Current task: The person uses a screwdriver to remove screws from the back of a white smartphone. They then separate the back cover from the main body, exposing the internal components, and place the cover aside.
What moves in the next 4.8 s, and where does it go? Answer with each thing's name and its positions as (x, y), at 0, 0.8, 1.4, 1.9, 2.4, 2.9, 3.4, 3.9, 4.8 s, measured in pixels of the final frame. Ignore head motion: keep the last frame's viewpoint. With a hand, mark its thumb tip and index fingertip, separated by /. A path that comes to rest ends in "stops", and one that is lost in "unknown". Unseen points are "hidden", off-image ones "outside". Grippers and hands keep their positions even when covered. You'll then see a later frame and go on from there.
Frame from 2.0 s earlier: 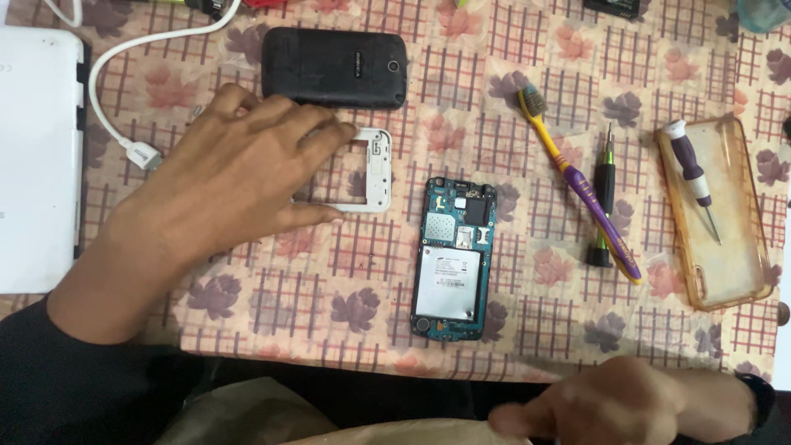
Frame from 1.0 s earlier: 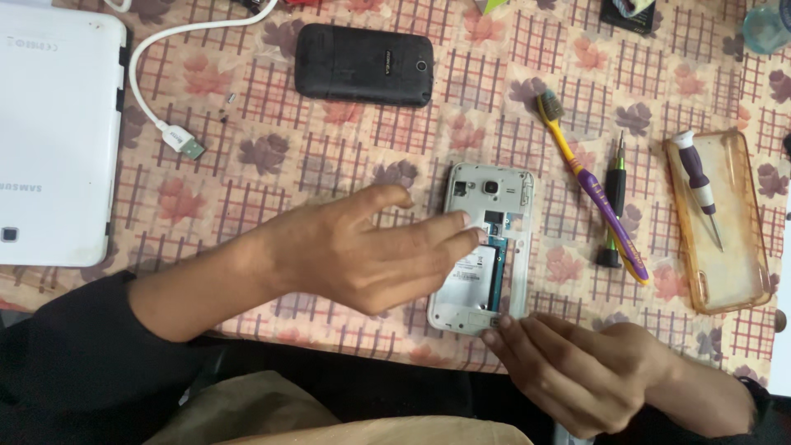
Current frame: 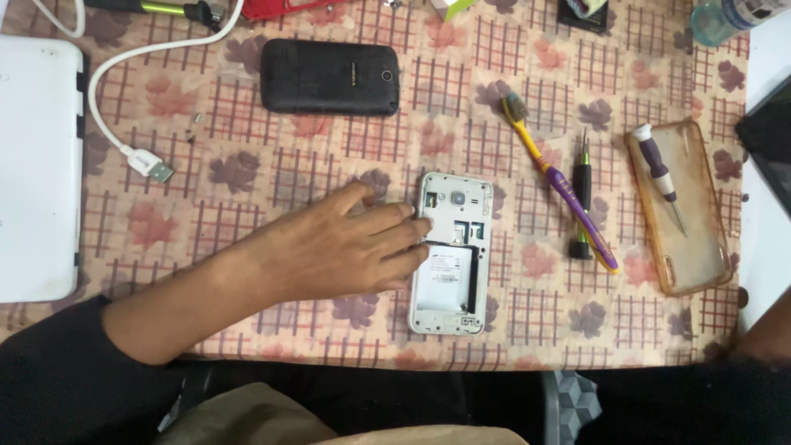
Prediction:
left hand: (405, 281)/(421, 242) (402, 295)/(417, 246) (404, 293)/(414, 244) (404, 292)/(414, 243) (408, 287)/(415, 240) (408, 292)/(418, 246) (406, 290)/(415, 245) (411, 297)/(412, 251) (409, 297)/(432, 227)
right hand: (574, 233)/(569, 218) (543, 194)/(545, 184) (568, 183)/(573, 177) (706, 115)/(713, 120) (513, 437)/outside (518, 427)/(499, 440) outside (494, 442)/outside (452, 347)/(448, 292)

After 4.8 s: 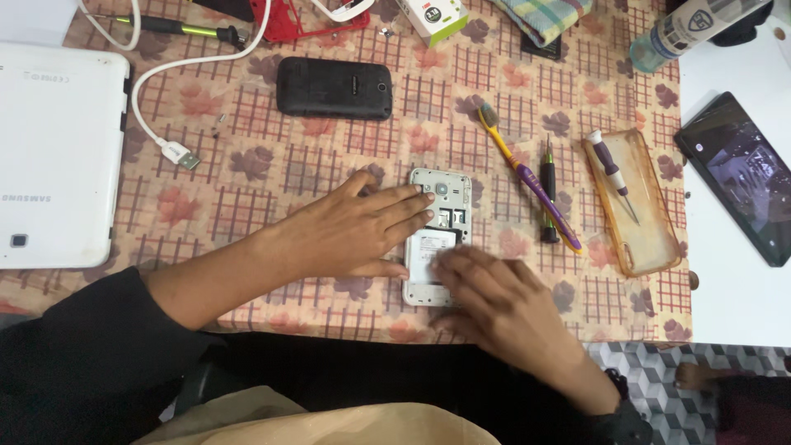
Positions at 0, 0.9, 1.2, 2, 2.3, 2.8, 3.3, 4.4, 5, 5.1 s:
white plastic phone back frame: (438, 237) (438, 237) (439, 236) (481, 283) (491, 270) (508, 234) (487, 231) (456, 236) (449, 233) (449, 233)
opened smartphone body with blue circuit board: (435, 244) (435, 245) (437, 243) (482, 284) (491, 272) (506, 245) (485, 239) (455, 242) (446, 239) (446, 239)
purple and yellow toothbrush: (529, 178) (529, 178) (529, 178) (529, 178) (529, 178) (529, 178) (529, 178) (529, 178) (540, 165) (543, 164)
black and green screwdriver: (548, 190) (548, 190) (548, 190) (548, 190) (548, 190) (548, 190) (548, 190) (548, 190) (559, 167) (564, 166)
left hand: (402, 276)/(422, 213) (399, 299)/(421, 214) (396, 305)/(422, 212) (421, 266)/(437, 233) (418, 260)/(429, 248) (423, 247)/(432, 222) (406, 227)/(414, 209) (386, 182)/(402, 153) (383, 188)/(394, 179) (373, 203)/(383, 199)
right hand: (441, 321)/(437, 267) (452, 322)/(430, 295) (448, 324)/(429, 295) (530, 308)/(537, 305) (552, 263)/(560, 260) (573, 266)/(586, 259) (528, 259)/(559, 250) (460, 293)/(450, 281) (590, 235)/(558, 219) (589, 232)/(572, 212)

